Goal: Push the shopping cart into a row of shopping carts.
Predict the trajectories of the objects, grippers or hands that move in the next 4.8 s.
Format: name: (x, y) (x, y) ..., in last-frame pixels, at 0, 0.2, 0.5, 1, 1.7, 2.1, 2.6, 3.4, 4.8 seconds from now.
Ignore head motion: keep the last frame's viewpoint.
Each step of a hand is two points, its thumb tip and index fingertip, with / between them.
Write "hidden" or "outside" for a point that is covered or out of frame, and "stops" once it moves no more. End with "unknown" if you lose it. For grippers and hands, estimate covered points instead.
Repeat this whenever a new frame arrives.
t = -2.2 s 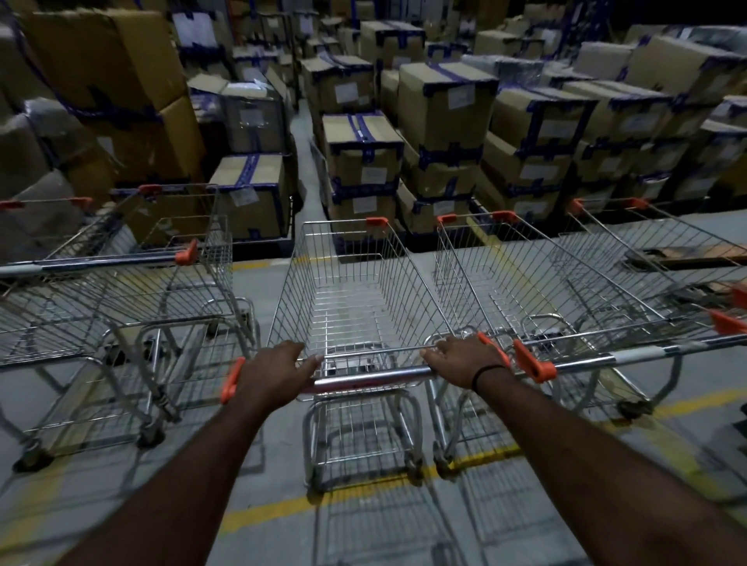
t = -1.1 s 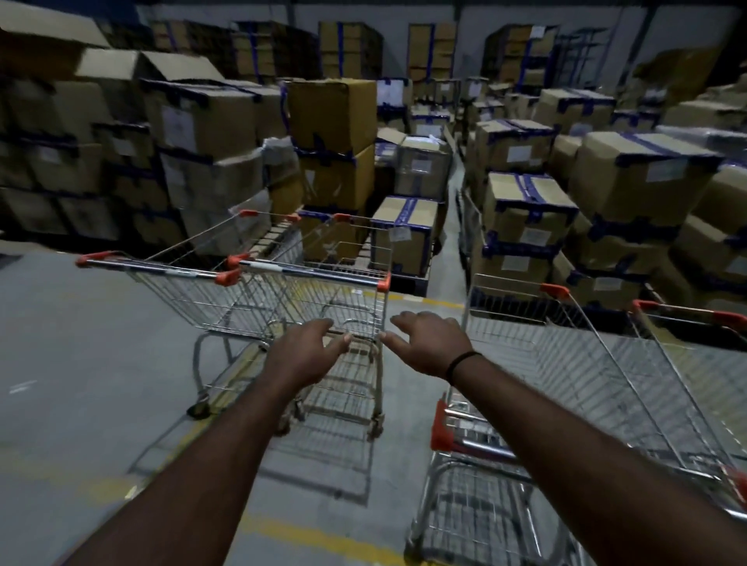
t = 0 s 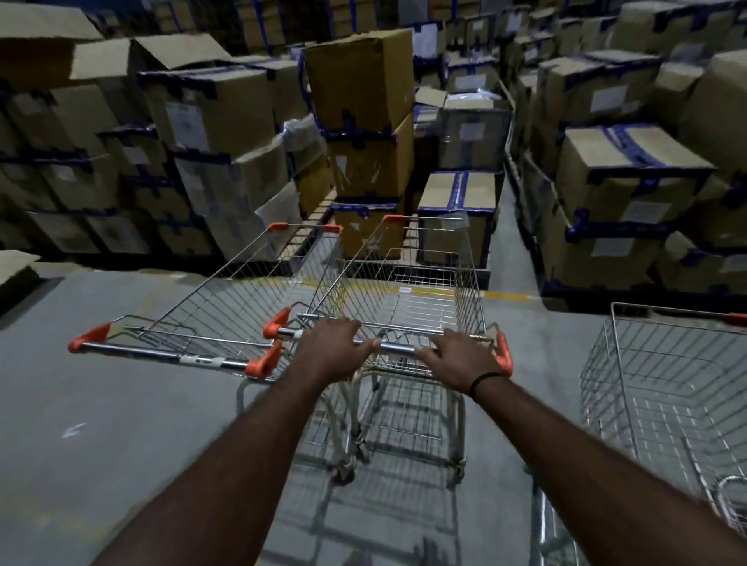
metal shopping cart with orange trim: (403, 309) (401, 309) (410, 306) (414, 309) (439, 308) (443, 321) (448, 348) (434, 386) (412, 432)
left hand: (380, 339)/(360, 332) (362, 326)/(345, 316) (369, 322)/(357, 314) (374, 331)/(361, 313) (401, 329)/(389, 310) (410, 353)/(389, 331) (408, 397)/(384, 370) (381, 491)/(360, 436) outside/(318, 516)
right hand: (414, 346)/(433, 360) (418, 331)/(441, 329) (439, 323)/(462, 320) (447, 326)/(470, 324) (473, 328)/(501, 329) (488, 351)/(514, 351) (499, 403)/(525, 402) (495, 497)/(528, 482) outside

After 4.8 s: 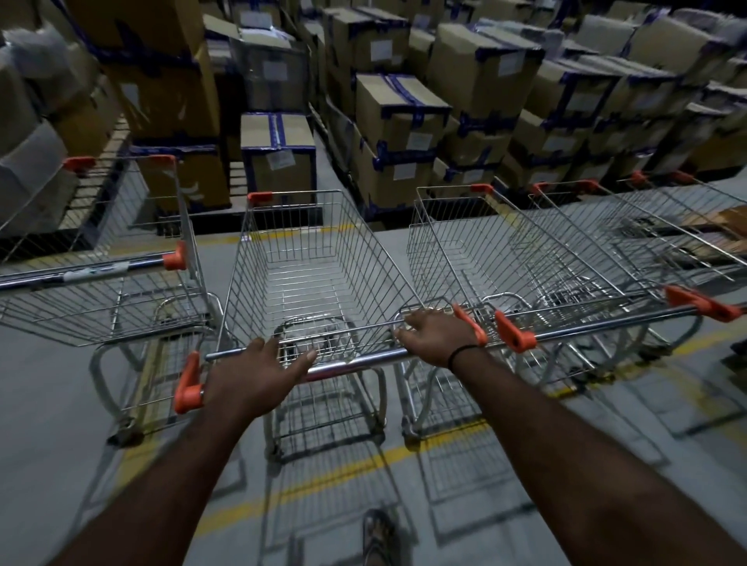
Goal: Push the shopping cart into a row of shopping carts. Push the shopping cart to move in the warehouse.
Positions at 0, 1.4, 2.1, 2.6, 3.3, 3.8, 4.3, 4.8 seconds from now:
metal shopping cart with orange trim: (313, 303) (321, 307) (322, 305) (318, 302) (328, 288) stops
metal shopping cart with orange trim: (105, 263) (105, 263) (105, 263) (105, 263) (105, 263) (115, 258) (133, 261) (146, 260)
left hand: (315, 350)/(279, 333) (319, 365)/(285, 344) (321, 364)/(288, 344) (315, 345)/(285, 343) (120, 279)/(83, 274) outside (7, 266)/outside (2, 268)/(3, 292)
right hand: (394, 328)/(408, 320) (401, 344)/(416, 333) (404, 342)/(417, 331) (398, 333)/(414, 329) (199, 264)/(217, 246) (51, 258)/(83, 241) (95, 250)/(136, 253) (98, 252)/(145, 275)

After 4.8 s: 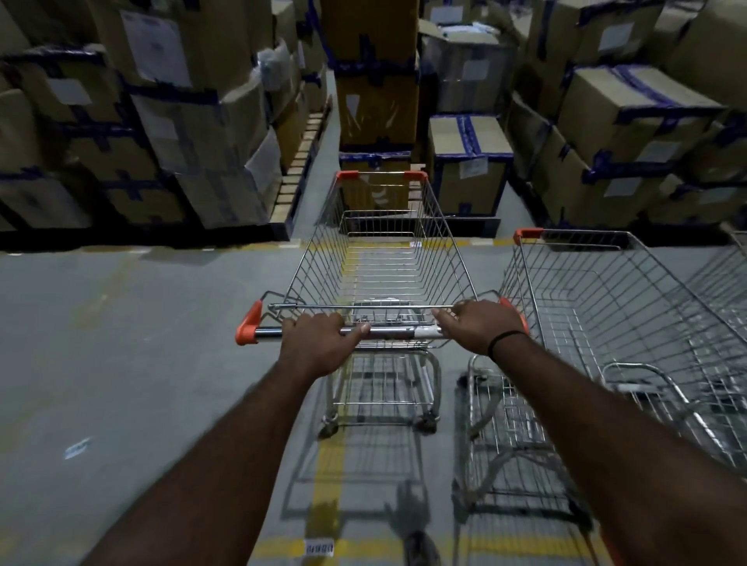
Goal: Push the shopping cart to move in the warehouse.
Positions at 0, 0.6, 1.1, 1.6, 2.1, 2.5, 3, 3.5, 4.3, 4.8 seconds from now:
metal shopping cart with orange trim: (382, 280) (369, 319) (385, 339) (390, 351) (389, 362) (389, 372) (393, 379) (391, 384) (367, 381) (367, 381)
left hand: (367, 322)/(339, 332) (344, 383)/(318, 390) (351, 422)/(320, 422) (354, 439)/(315, 452) (352, 455)/(309, 472) (352, 460)/(307, 485) (354, 474)/(308, 497) (358, 488)/(322, 453) (291, 483)/(279, 441) (249, 461)/(266, 411)
right hand: (435, 308)/(456, 332) (427, 377)/(455, 391) (443, 407)/(468, 413) (452, 429)/(476, 423) (452, 451)/(475, 445) (458, 474)/(481, 460) (462, 494)/(484, 472) (472, 504)/(494, 490) (362, 489)/(394, 438) (344, 487)/(391, 460)

